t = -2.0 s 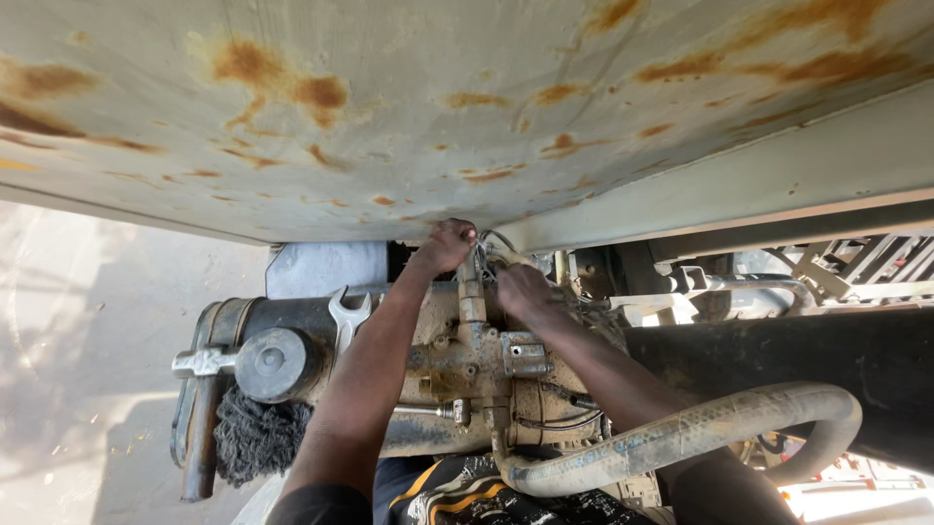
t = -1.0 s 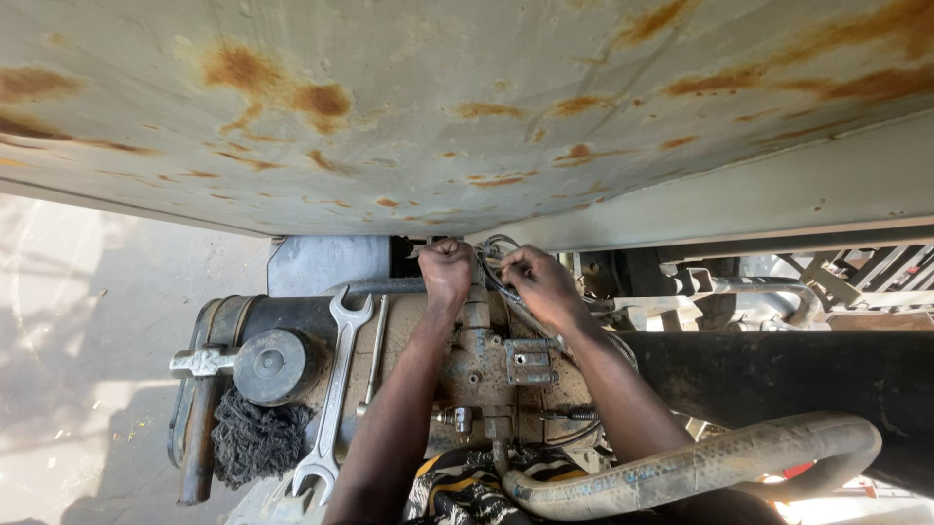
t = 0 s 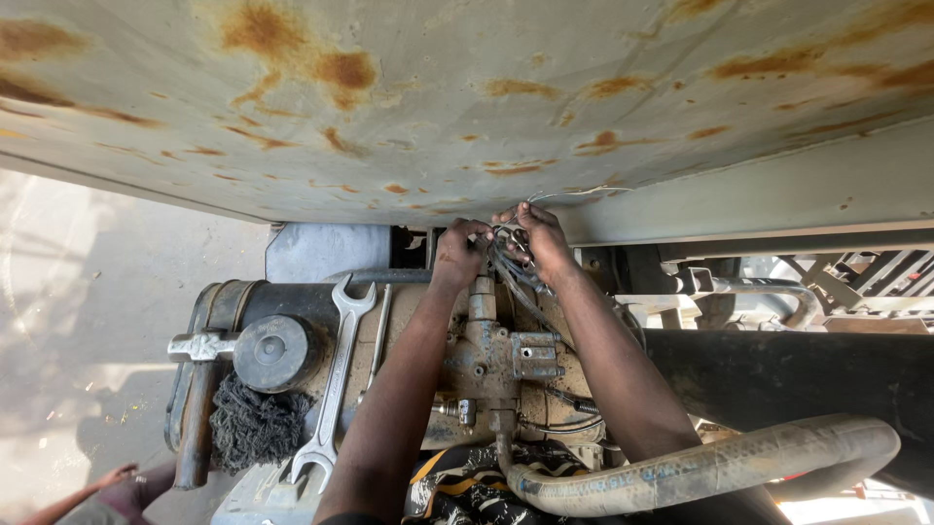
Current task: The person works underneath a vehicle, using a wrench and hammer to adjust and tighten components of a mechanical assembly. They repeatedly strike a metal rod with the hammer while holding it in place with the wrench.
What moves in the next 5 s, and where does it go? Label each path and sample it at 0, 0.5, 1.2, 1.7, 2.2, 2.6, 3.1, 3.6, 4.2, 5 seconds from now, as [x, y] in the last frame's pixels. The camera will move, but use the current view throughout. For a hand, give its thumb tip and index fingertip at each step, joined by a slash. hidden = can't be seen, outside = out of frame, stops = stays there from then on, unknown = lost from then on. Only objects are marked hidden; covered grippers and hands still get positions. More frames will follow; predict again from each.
bundle of thin grey tubes: [509, 251] [501, 270] [504, 264] [505, 258] [508, 265] [507, 263] [504, 263] [504, 267] stops
thin metal tie wire: [543, 197] [509, 204] [464, 214] [468, 216] [466, 217] [492, 236] [492, 235] [493, 233] [492, 234] hidden
left hand: [489, 237]/[487, 229] [475, 241]/[472, 234] [479, 217]/[484, 224] [480, 224]/[469, 223] [480, 245]/[485, 239] [481, 231]/[485, 231] [476, 241]/[476, 236] [490, 234]/[492, 230] stops
right hand: [524, 205]/[507, 221] [464, 207]/[465, 227] [496, 257]/[507, 251] [494, 235]/[493, 228] [498, 239]/[495, 228] [499, 243]/[497, 235] [499, 245]/[496, 237] [496, 244]/[496, 236] [497, 244]/[495, 238] [493, 252]/[498, 242]

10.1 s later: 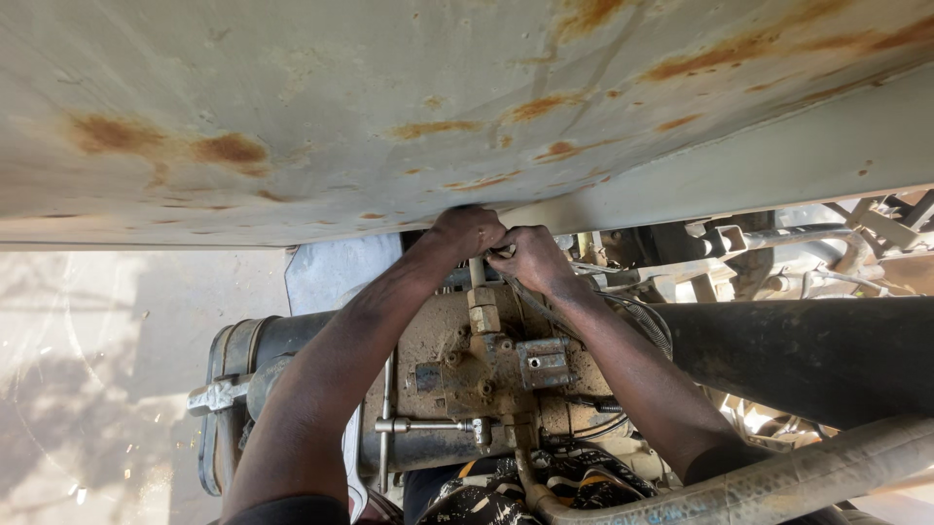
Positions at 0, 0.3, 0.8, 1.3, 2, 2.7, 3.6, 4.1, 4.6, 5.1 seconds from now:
left hand: [489, 242]/[487, 243] [476, 245]/[472, 239] [465, 232]/[469, 227] [487, 242]/[488, 242] [468, 240]/[467, 233] [480, 244]/[480, 245] [478, 245]/[483, 236] [466, 245]/[463, 234] [468, 243]/[473, 242] [445, 232]/[454, 250]

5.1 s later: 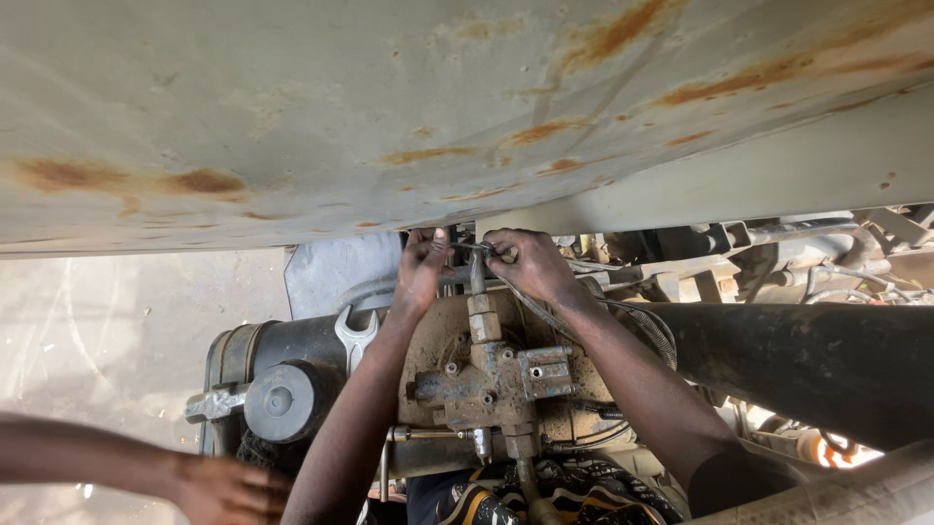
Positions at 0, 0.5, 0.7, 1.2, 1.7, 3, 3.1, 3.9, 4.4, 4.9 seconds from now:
left hand: [443, 235]/[453, 252] [462, 257]/[471, 245] [468, 252]/[471, 242] [457, 261]/[464, 255] [439, 250]/[440, 265] [463, 243]/[464, 238] [454, 243]/[456, 241] [436, 253]/[432, 254] [459, 246]/[452, 229] [466, 247]/[477, 213]
right hand: [490, 264]/[490, 241] [489, 267]/[485, 245] [488, 267]/[485, 245] [487, 263]/[482, 242] [506, 249]/[502, 252] [498, 256]/[497, 243] [497, 260]/[496, 247] [491, 248]/[485, 237] [516, 241]/[509, 245] [489, 248]/[493, 242]

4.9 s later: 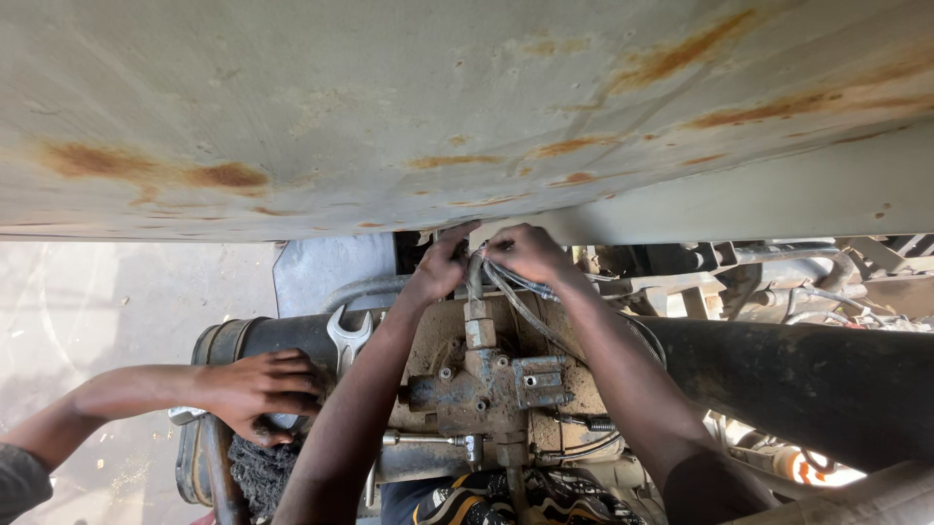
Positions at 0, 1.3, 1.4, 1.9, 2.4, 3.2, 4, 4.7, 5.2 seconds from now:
bundle of thin grey tubes: [509, 280] [495, 281] [491, 283] [493, 282] [492, 285] [495, 278] [504, 286] [501, 280] [464, 285]
thin metal tie wire: [480, 249] [480, 256] [483, 255] [483, 246] [494, 244] [414, 281] [498, 252] [493, 249] [467, 250]
left hand: [464, 255]/[477, 222] [476, 251]/[488, 243] [476, 255]/[485, 247] [472, 242]/[488, 245] [480, 248]/[481, 244] [378, 284]/[369, 303] [495, 295]/[498, 292] [488, 283]/[493, 270] [449, 261]/[452, 270]
right hand: [487, 258]/[490, 251] [513, 297]/[527, 292] [508, 265]/[515, 266] [486, 253]/[500, 248] [506, 243]/[508, 238] [510, 248]/[509, 248] [512, 275]/[500, 245] [503, 259]/[505, 249] [488, 231]/[493, 254]

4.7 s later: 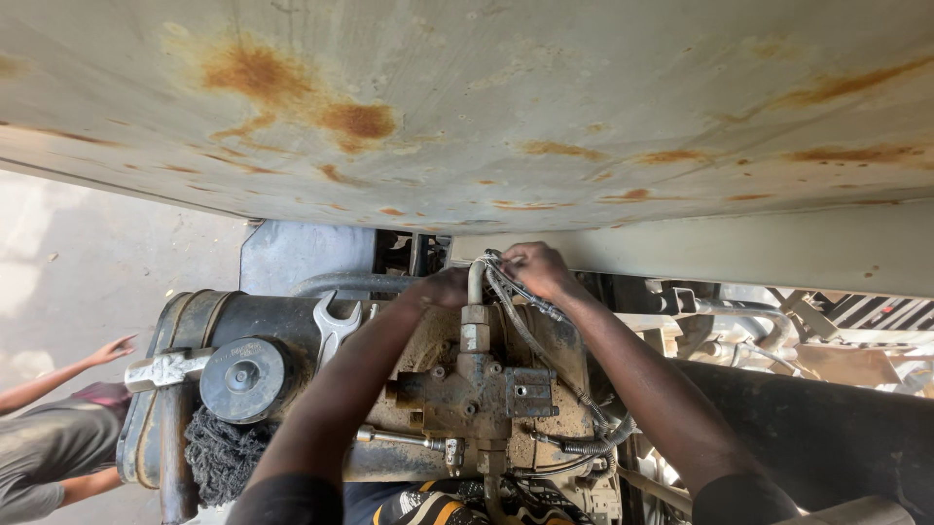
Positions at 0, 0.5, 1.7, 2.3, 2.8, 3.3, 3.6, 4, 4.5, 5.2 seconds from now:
thin metal tie wire: [489, 258] [473, 255] hidden hidden hidden [455, 251] [465, 295] hidden hidden [503, 308]
left hand: [478, 291]/[483, 279] [452, 263]/[452, 272] [489, 326]/[502, 298] [484, 317]/[480, 281] [464, 317]/[477, 295] [458, 255]/[459, 236] [439, 292]/[435, 280] [485, 296]/[490, 276] [491, 305]/[498, 282] [479, 273]/[478, 261]
right hand: [500, 269]/[501, 260] [501, 239]/[500, 262] [495, 298]/[504, 307] [496, 309]/[497, 299] [483, 291]/[489, 280] [476, 248]/[484, 246] [506, 306]/[510, 308] [512, 295]/[513, 289] [502, 287]/[508, 282] [525, 308]/[519, 314]

